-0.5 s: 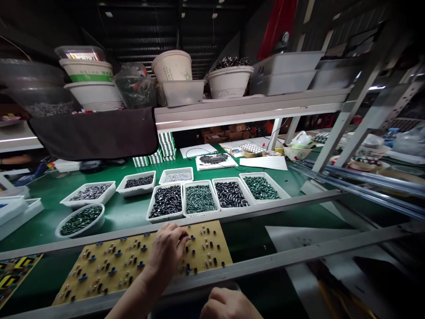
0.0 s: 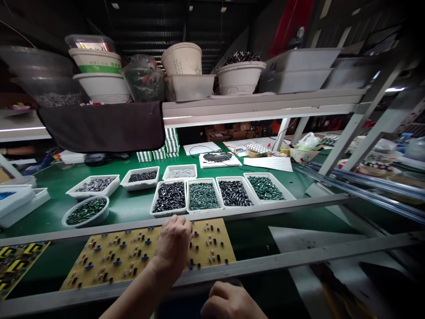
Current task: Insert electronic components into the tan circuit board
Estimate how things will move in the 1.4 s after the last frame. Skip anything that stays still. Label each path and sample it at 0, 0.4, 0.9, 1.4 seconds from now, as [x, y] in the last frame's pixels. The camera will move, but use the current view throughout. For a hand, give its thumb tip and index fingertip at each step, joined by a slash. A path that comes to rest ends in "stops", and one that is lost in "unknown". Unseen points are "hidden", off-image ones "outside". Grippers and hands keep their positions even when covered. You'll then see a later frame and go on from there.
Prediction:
small blue component: hidden [214, 258] [198, 220] [195, 220]
left hand: [188, 232]/[191, 235] [186, 264]/[188, 264] [183, 266]/[189, 274] [177, 269]/[184, 269]
right hand: [209, 318]/[200, 318] [215, 259]/[210, 263] [199, 219]/[198, 223] [197, 219]/[196, 225]

